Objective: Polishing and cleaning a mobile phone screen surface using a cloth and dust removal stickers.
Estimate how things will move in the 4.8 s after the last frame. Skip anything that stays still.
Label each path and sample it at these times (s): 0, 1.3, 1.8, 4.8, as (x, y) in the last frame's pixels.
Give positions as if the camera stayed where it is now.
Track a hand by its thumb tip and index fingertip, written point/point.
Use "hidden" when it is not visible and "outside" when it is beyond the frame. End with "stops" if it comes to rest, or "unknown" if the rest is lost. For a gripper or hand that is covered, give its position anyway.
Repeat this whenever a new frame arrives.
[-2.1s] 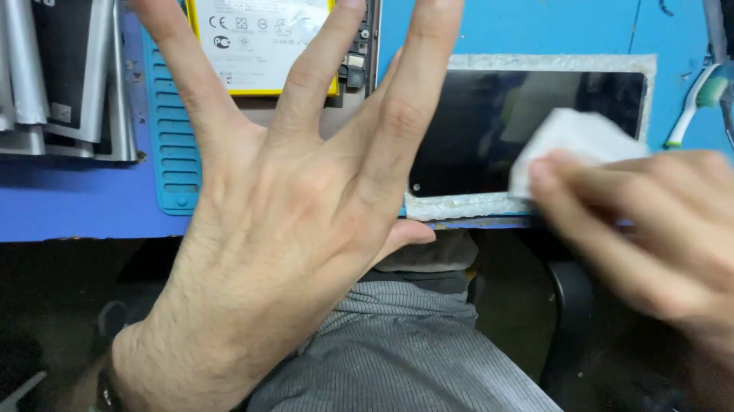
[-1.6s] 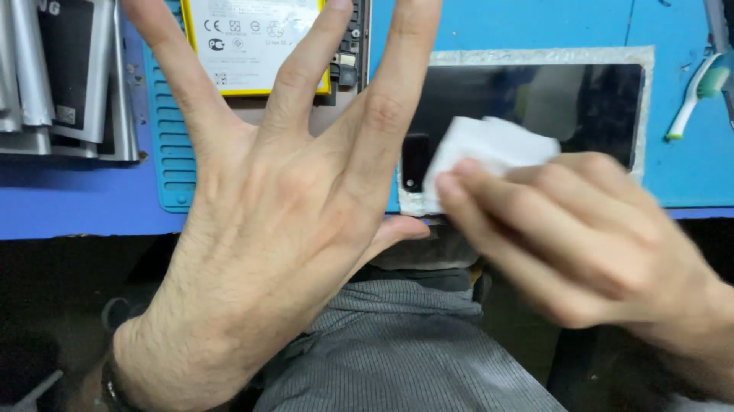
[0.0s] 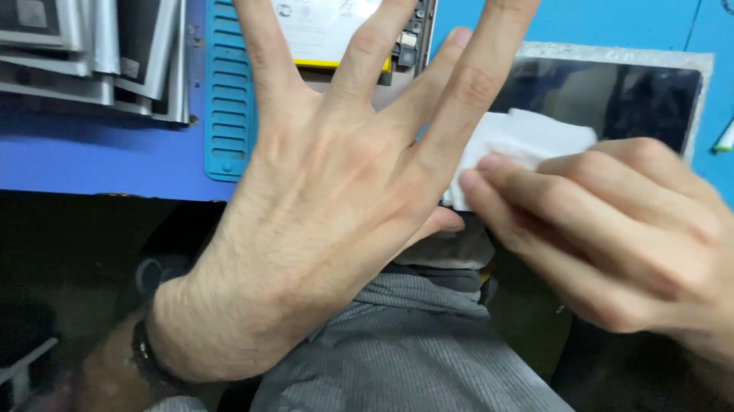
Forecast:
white cleaning cloth: (522, 145) (709, 293) (616, 321) hidden
left hand: (451, 257)/(445, 188) (465, 316)/(471, 261) (518, 325)/(514, 280) unknown
right hand: (510, 205)/(481, 174) (705, 349)/(709, 308) (491, 297)/(480, 289) unknown

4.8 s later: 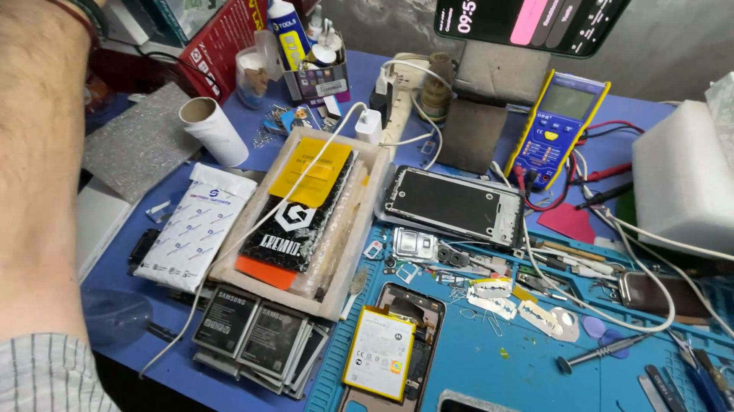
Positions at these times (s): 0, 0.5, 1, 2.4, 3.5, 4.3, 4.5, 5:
green and pink wipe sachet pair: hidden hidden hidden outside outside outside (552, 375) (519, 354)
small folded white wipe: hidden hidden hidden hidden hidden (497, 386) (427, 378) hidden

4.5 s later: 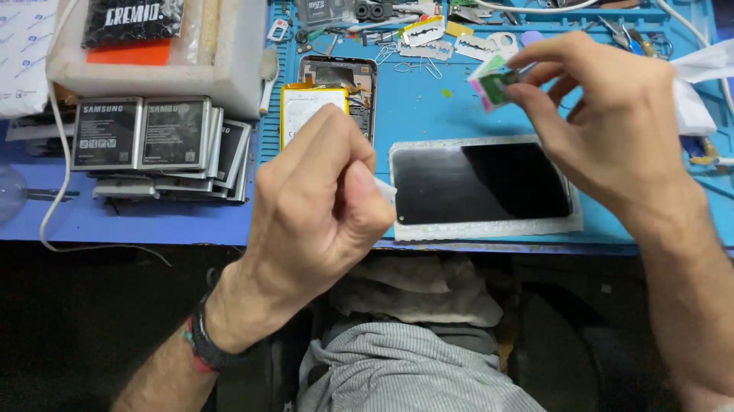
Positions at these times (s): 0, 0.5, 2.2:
green and pink wipe sachet pair: (493, 84) (458, 82) (458, 82)
small folded white wipe: (385, 191) hidden (422, 109)
left hand: (355, 163)/(352, 186) (368, 242)/(357, 243) unknown
right hand: (514, 84)/(518, 65) (393, 256)/(392, 243) unknown

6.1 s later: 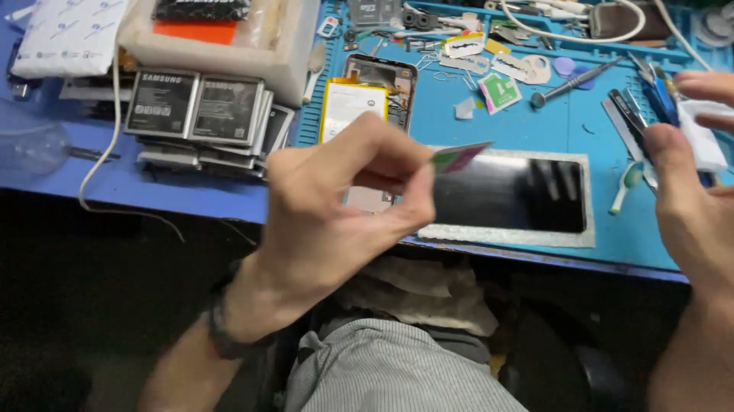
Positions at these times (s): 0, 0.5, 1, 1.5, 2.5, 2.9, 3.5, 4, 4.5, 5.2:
green wipe sachet: (459, 157) (615, 230) (666, 188) (655, 188) (629, 198) (583, 218) (449, 105) stops
pink wipe sachet: (461, 164) (610, 245) hidden hidden hidden (640, 208) stops
small white square wipe: hidden hidden hidden hidden hidden hidden (620, 208) (564, 206) (549, 217) (538, 233)
left hand: (428, 164)/(420, 169) (649, 220)/(651, 203) (728, 169)/(715, 183) (718, 164)/(715, 171) (644, 170)/(666, 168) (617, 187)/(623, 181) (482, 107)/(501, 74) (569, 206)/(579, 177) (539, 205)/(527, 210) (554, 238)/(554, 203)
right hand: (655, 127)/(679, 89) (635, 219)/(638, 222) (678, 354)/(647, 301) (658, 202)/(683, 190) (611, 225)/(650, 194) (634, 229)/(616, 217) (619, 210)/(662, 187) (568, 206)/(604, 178) (558, 210)/(603, 190) (535, 242)/(605, 221)

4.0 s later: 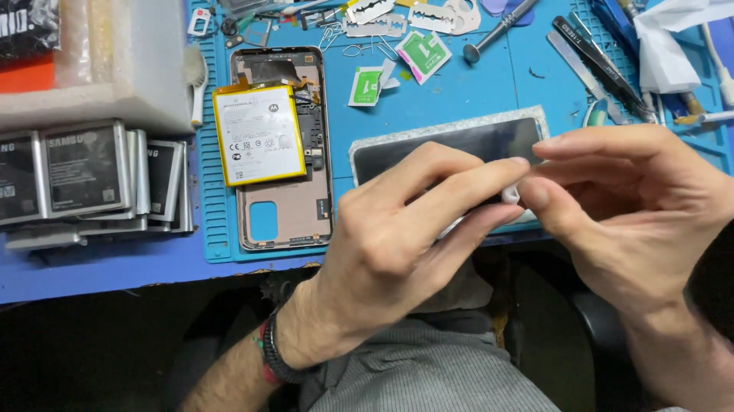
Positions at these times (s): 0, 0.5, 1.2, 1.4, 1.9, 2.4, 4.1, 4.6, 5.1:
small white square wipe: (512, 195) (493, 218) (485, 238) (493, 223) (429, 263) (379, 257) outside outside outside
left hand: (512, 204)/(515, 167) (475, 211)/(463, 220) (497, 255)/(490, 210) (471, 247)/(481, 242) (431, 295)/(412, 273) (378, 287)/(373, 252) outside outside outside
right hand: (520, 184)/(555, 143) (506, 200)/(551, 168) (490, 237)/(561, 204) (485, 249)/(543, 212) (458, 245)/(477, 202) (420, 272)/(427, 213) outside outside outside

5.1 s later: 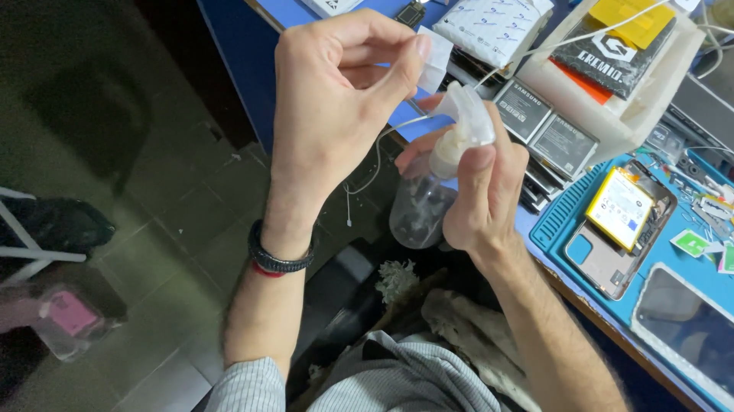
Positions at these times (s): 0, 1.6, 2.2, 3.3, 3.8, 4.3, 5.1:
black phone screen: (694, 326) (694, 326) (694, 326) (694, 326) (723, 334) outside outside
bubble wrap sleeve: (690, 331) (690, 331) (690, 331) (690, 331) (721, 337) outside outside
small white square wipe: (432, 59) (614, 219) outside outside outside outside outside
right hand: (484, 146)/(427, 106) (613, 233)/(617, 194) outside outside outside outside outside

